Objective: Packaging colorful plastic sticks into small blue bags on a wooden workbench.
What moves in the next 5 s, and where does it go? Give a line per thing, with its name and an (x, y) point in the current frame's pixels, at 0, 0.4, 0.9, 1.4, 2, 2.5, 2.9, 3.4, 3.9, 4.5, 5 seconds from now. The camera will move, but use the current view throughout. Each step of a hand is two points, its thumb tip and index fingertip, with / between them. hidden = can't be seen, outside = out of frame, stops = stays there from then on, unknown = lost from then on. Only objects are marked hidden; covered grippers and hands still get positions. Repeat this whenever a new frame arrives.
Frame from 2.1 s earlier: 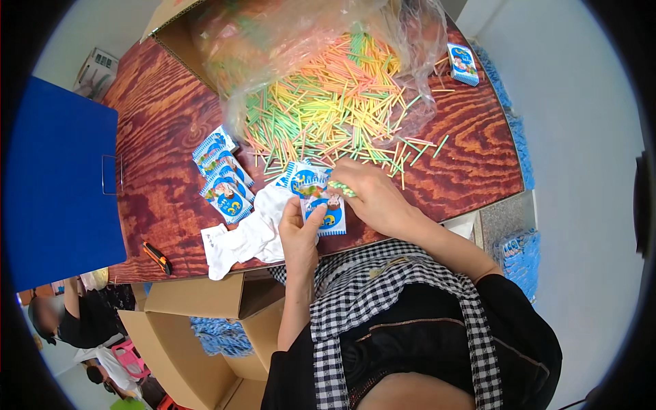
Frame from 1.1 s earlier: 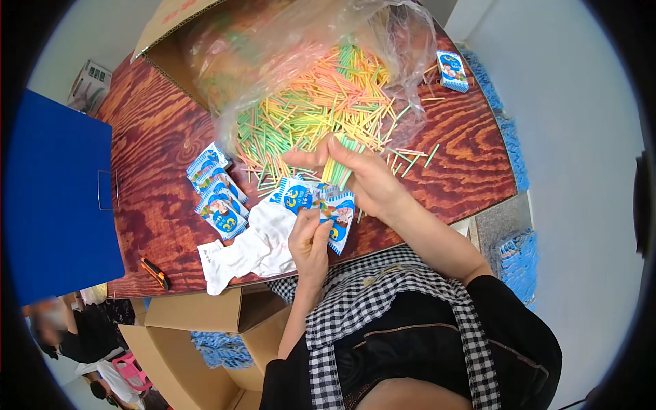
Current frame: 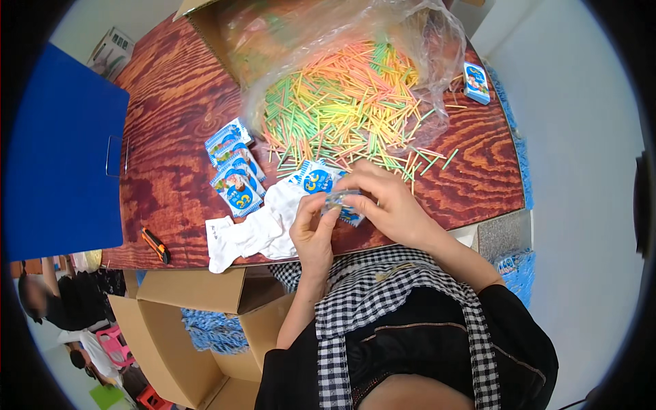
small blue printed bag: (345, 206) (323, 204) (263, 208) (240, 183) (238, 164) (238, 185) stops
small blue printed bag: (316, 179) (316, 179) (316, 179) (316, 179) (316, 179) (316, 179) (316, 180) (309, 188) (281, 180) (338, 202) (337, 189)
left hand: (336, 211)/(330, 199) (320, 213)/(313, 199) (254, 208)/(258, 200) (255, 185)/(211, 177) (260, 171)/(206, 162) (288, 190)/(273, 176) (313, 193)/(303, 179) (305, 194)/(292, 178) (277, 185)/(269, 181) (336, 204)/(334, 203) (327, 192)/(330, 200)
right hand: (353, 197)/(340, 187) (345, 199)/(335, 190) (325, 202)/(316, 187) (331, 198)/(327, 191) (331, 184)/(342, 167) (337, 192)/(344, 170) (334, 186)/(334, 165) (318, 181)/(322, 173) (315, 175)/(315, 162) (346, 188)/(352, 186) (373, 96)/(379, 85)

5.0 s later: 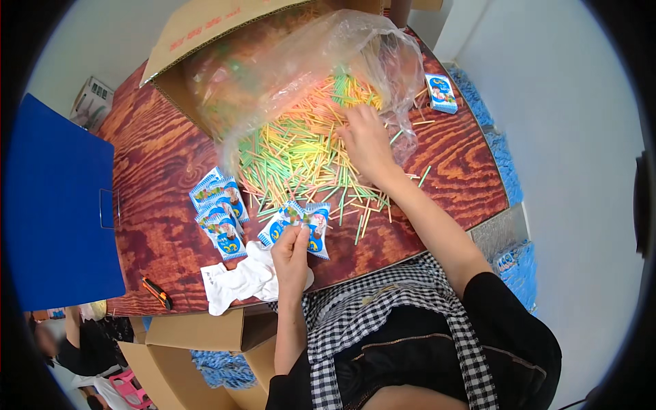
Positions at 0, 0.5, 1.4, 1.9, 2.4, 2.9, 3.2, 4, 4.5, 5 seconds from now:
small blue printed bag: (314, 228) (313, 234) (317, 119) (290, 155) (289, 180) (362, 261) (382, 254) (282, 237) (293, 221) (295, 224)
bunch of mostly pink and yellow sticks: hidden hidden (344, 154) (347, 144) (331, 190) (357, 207) (363, 213) (359, 170) (361, 160) (367, 159)
left hand: (306, 231)/(310, 238) (305, 236)/(310, 238) (311, 125)/(317, 121) (293, 153)/(306, 148) (297, 180)/(305, 172) (337, 251)/(338, 250) (363, 252)/(358, 252) (279, 246)/(283, 241) (288, 226)/(289, 221) (289, 228)/(294, 228)
right hand: (336, 131)/(340, 118) (333, 118)/(342, 115) (334, 147)/(332, 154) (336, 145)/(331, 146) (321, 195)/(317, 183) (346, 217)/(334, 213) (341, 220)/(331, 208) (348, 177)/(342, 166) (352, 163)/(348, 158) (360, 162)/(351, 156)

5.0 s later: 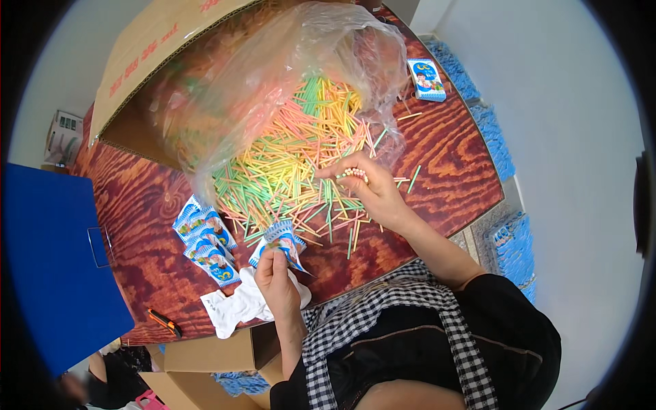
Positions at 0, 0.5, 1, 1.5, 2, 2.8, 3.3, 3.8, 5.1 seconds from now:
small blue printed bag: (285, 246) (289, 252) (294, 261) (301, 265) (314, 240) (328, 246) (335, 245) (335, 247) (243, 281)
bunch of mostly pink and yellow sticks: (353, 174) (356, 194) (356, 214) (352, 222) (351, 208) (321, 216) (326, 229) (321, 239) hidden
left hand: (279, 252)/(284, 250) (280, 262)/(283, 254) (285, 269)/(282, 258) (291, 274)/(287, 264) (300, 254)/(300, 249) (315, 247)/(322, 240) (319, 253)/(318, 246) (318, 253)/(319, 247) (233, 284)/(236, 280)
right hand: (345, 178)/(334, 173) (345, 197)/(332, 193) (343, 217)/(330, 212) (339, 225)/(325, 222) (338, 212)/(325, 205) (313, 204)/(298, 207) (315, 223)/(307, 234) (320, 232)/(298, 234) (287, 263)/(284, 254)

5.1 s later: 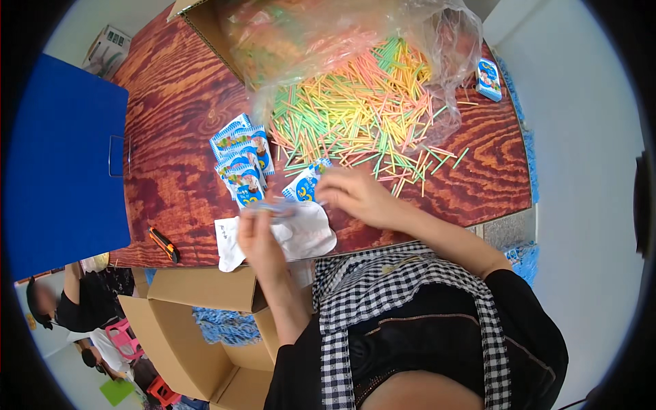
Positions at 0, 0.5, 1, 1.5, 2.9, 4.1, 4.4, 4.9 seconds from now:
small blue printed bag: (272, 210) (247, 190) stops
small blue printed bag: (305, 184) (305, 184) (322, 182) (340, 197) (338, 184) (332, 150) (372, 113) (337, 124)
bunch of pink, yellow and green sticks: hidden hidden hidden hidden hidden (388, 120) (384, 154) (374, 125)
left hand: (262, 209)/(266, 205) (231, 185)/(219, 183) (315, 190)/(308, 189) (335, 194)/(332, 194) (330, 186)/(330, 189) (328, 152)/(335, 149) (362, 118)/(372, 123) (337, 122)/(356, 112)
right hand: (325, 200)/(325, 191) (325, 174)/(325, 161) (342, 180)/(338, 166) (360, 184)/(361, 177) (386, 112)/(402, 109) (382, 128)/(373, 128) (366, 146)/(362, 151) (355, 132)/(364, 126)

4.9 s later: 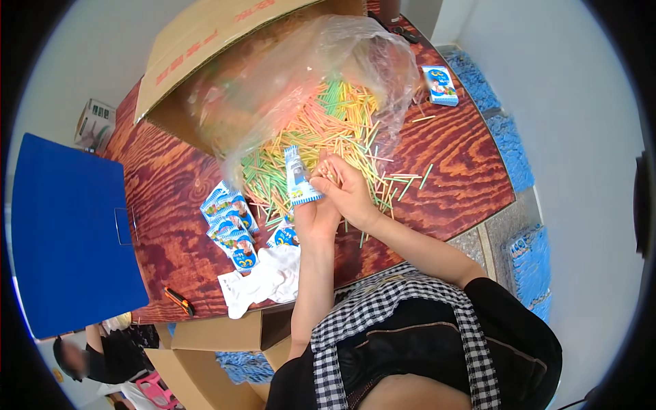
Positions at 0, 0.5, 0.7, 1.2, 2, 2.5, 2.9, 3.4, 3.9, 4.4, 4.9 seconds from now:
small blue printed bag: (298, 177) (302, 188) (302, 194) (376, 220) (286, 227) (318, 222) (314, 212) (310, 230) (287, 239) (292, 228) (302, 227)
bunch of pink, yellow and green sticks: (328, 173) (338, 189) (342, 185) (344, 191) (348, 202) (340, 187) (346, 187) (358, 181) (362, 189) (361, 180) (374, 149)
left hand: (298, 176)/(312, 163) (301, 187)/(309, 184) (295, 199)/(298, 178) (359, 214)/(355, 213) (280, 235)/(288, 233) (317, 221)/(331, 205) (313, 210)/(329, 200) (302, 228)/(324, 227) (286, 243)/(292, 236) (286, 237)/(289, 234) (300, 233)/(303, 229)
right hand: (312, 184)/(319, 176) (327, 195)/(322, 184) (330, 196)/(325, 190) (339, 214)/(333, 202) (336, 209)/(324, 211) (329, 192)/(320, 194) (331, 187)/(324, 184) (344, 186)/(336, 192) (347, 195)/(335, 199) (348, 184)/(340, 179) (367, 148)/(361, 153)

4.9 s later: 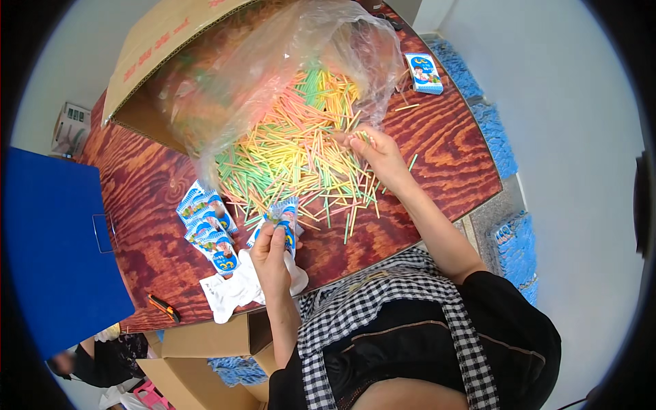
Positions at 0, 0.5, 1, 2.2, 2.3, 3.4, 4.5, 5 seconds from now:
small blue printed bag: (284, 223) (290, 225) (306, 225) (310, 226) (310, 226) (329, 227) (291, 228) (217, 249)
bunch of pink, yellow and green sticks: (358, 139) (361, 164) (351, 171) (333, 185) (332, 186) (321, 186) hidden hidden
left hand: (282, 230)/(285, 226) (291, 229)/(293, 224) (298, 232)/(295, 227) (296, 236)/(295, 228) (297, 236)/(296, 228) (315, 232)/(316, 227) (306, 235)/(302, 224) (223, 245)/(200, 247)
right hand: (351, 139)/(344, 143) (346, 165)/(338, 169) (335, 176)/(328, 179) (315, 194)/(307, 199) (315, 194)/(307, 199) (309, 178)/(304, 181) (291, 244)/(268, 216) (305, 221)/(295, 219)

